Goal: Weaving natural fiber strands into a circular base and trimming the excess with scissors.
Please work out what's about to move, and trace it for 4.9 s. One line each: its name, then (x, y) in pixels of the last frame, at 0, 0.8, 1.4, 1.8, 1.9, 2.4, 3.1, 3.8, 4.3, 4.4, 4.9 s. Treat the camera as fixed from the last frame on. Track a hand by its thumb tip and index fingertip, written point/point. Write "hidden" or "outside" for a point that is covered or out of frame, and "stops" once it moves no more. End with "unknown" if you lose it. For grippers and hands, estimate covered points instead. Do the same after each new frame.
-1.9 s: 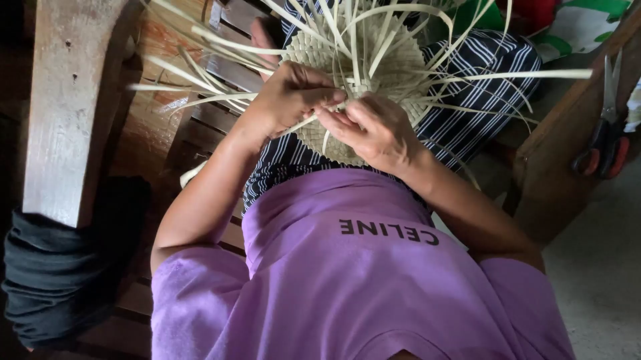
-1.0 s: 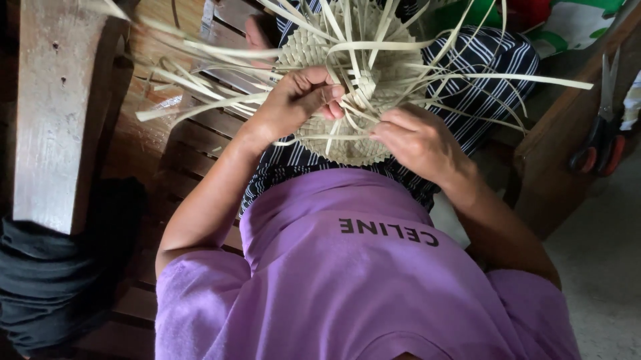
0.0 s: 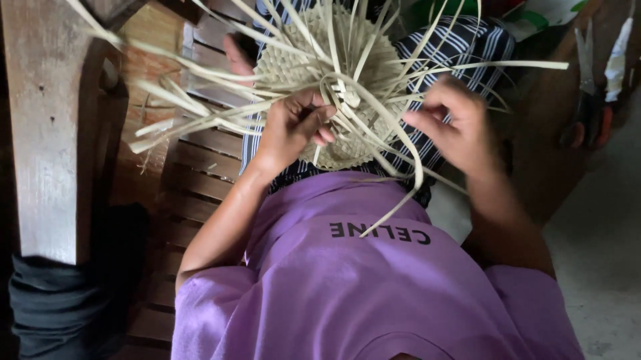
round woven straw piece with loose strands: (333, 90) (359, 83) (344, 89) (341, 89) (346, 86) (349, 88) (347, 84) (321, 85) (310, 91) (312, 91) (329, 90)
left hand: (331, 112)/(335, 116) (343, 94)/(335, 105) (361, 105)/(359, 104) (333, 83)/(328, 92) (335, 83)/(331, 87) (335, 87)/(339, 80) (333, 99)/(338, 99) (318, 97)/(308, 114) (321, 85)/(314, 83) (327, 86)/(316, 78) (337, 93)/(325, 86)
right hand: (403, 115)/(423, 118) (345, 116)/(352, 82) (342, 21)/(335, 28) outside (326, 44)/(323, 11) (328, 80)/(304, 71) outside (332, 106)/(330, 95) (321, 87)/(316, 72) (320, 83)/(314, 66) (335, 82)/(336, 69)

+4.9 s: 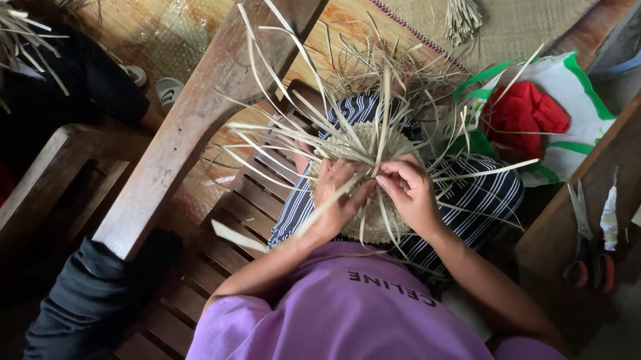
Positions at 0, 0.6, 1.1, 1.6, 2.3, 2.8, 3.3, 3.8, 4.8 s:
left hand: (378, 182)/(370, 176) (381, 174)/(374, 162) (389, 114)/(390, 124) (143, 126)/(138, 136) (358, 180)/(353, 179) (371, 186)/(367, 183) (369, 181)/(368, 189) (357, 190)/(364, 192) (365, 201)/(371, 198)
right hand: (377, 176)/(380, 168) (375, 180)/(380, 172) (372, 184)/(376, 178) (372, 180)/(368, 164) (368, 184)/(368, 176) (377, 185)/(383, 172) (378, 193)/(376, 177) (373, 194)/(371, 181) (371, 192)/(372, 188)

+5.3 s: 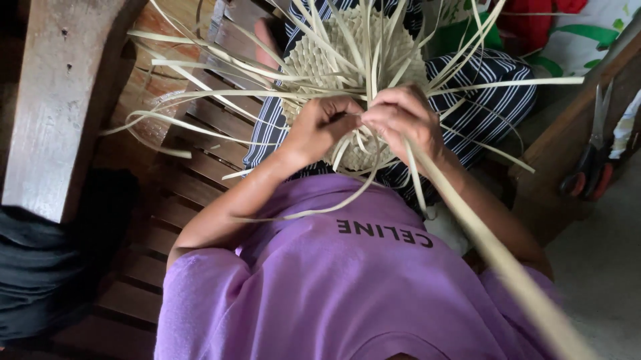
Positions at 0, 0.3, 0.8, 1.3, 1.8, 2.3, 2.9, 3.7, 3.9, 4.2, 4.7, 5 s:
left hand: (360, 118)/(365, 124) (346, 114)/(354, 127) (351, 114)/(358, 121) (371, 121)/(372, 123) (356, 114)/(353, 124) (376, 134)/(372, 133) (371, 133)/(361, 146) (362, 117)/(352, 134) (370, 124)/(360, 141) (357, 84)/(348, 102) (347, 85)/(346, 100) (362, 99)/(353, 110)
right hand: (372, 114)/(366, 116) (365, 118)/(357, 121) (367, 121)/(369, 108) (373, 107)/(374, 109) (368, 113)/(369, 105) (364, 119)/(377, 113) (370, 110)/(376, 105) (376, 128)/(387, 98) (380, 133)/(396, 101) (366, 85)/(368, 72) (365, 88)/(365, 75) (372, 82)/(370, 73)

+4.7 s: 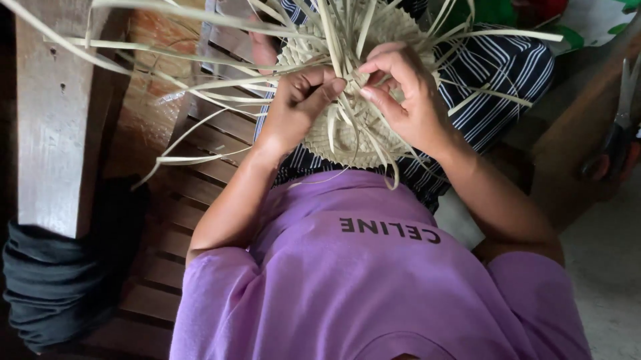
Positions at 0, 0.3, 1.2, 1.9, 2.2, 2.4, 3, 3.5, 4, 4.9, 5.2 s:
left hand: (345, 85)/(345, 101) (362, 98)/(354, 111) (353, 94)/(355, 105) (371, 113)/(364, 118) (370, 116)/(359, 122) (367, 121)/(352, 131) (369, 110)/(359, 123) (358, 95)/(342, 123) (375, 117)/(351, 127) (360, 88)/(336, 112) (357, 90)/(336, 115)
right hand: (364, 85)/(364, 72) (371, 80)/(369, 70) (349, 118)/(356, 110) (377, 93)/(370, 88) (351, 50)/(342, 38) (356, 24)/(353, 15) (358, 94)/(370, 90) (374, 110)/(383, 116) (442, 57)/(452, 54) (370, 137)/(368, 133) (449, 150)/(424, 153)

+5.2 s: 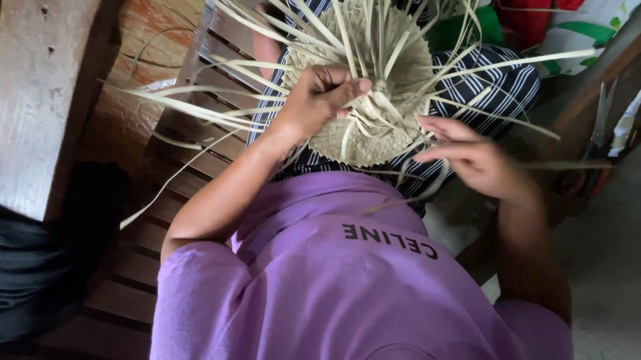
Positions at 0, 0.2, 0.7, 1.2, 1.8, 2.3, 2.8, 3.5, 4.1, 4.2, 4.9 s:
round woven straw piece with loose strands: (358, 86) (357, 91) (352, 88) (352, 87) (354, 89) (362, 89) (375, 92) (364, 92) (367, 89) stops
left hand: (366, 87)/(341, 110) (368, 98)/(348, 119) (366, 88)/(355, 111) (375, 106)/(363, 121) (374, 106)/(363, 96) (372, 76)/(380, 69) outside (353, 121)/(377, 115) (371, 108)/(359, 114) (381, 110)/(371, 112) (365, 99)/(360, 109)
right hand: (445, 154)/(422, 155) (480, 120)/(472, 117) (367, 84)/(366, 82) (379, 122)/(375, 126) (385, 105)/(385, 95) (372, 110)/(386, 98) (371, 102)/(378, 85) (367, 110)/(385, 94) (361, 140)/(389, 96) (379, 122)/(397, 96) (357, 109)/(383, 81)

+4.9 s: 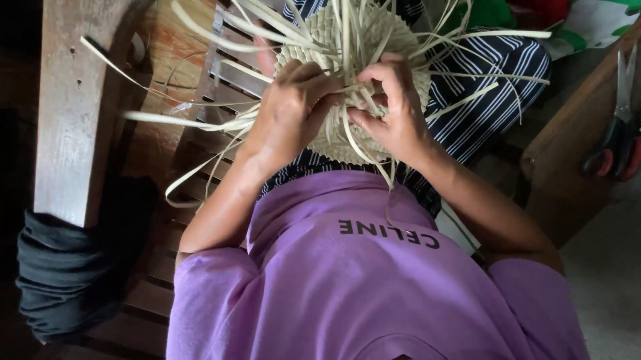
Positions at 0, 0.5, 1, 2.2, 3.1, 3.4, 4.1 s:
left hand: (344, 95)/(339, 104) (341, 107)/(335, 107) (346, 112)/(344, 110) (347, 118)/(344, 117) (355, 120)/(351, 121) (345, 124)/(354, 118) (347, 133)/(359, 130)
right hand: (348, 106)/(366, 76) (347, 106)/(368, 81) (345, 111)/(363, 87) (359, 118)/(357, 118) (363, 118)/(367, 102) (365, 118)/(363, 100) (357, 121)/(357, 122)

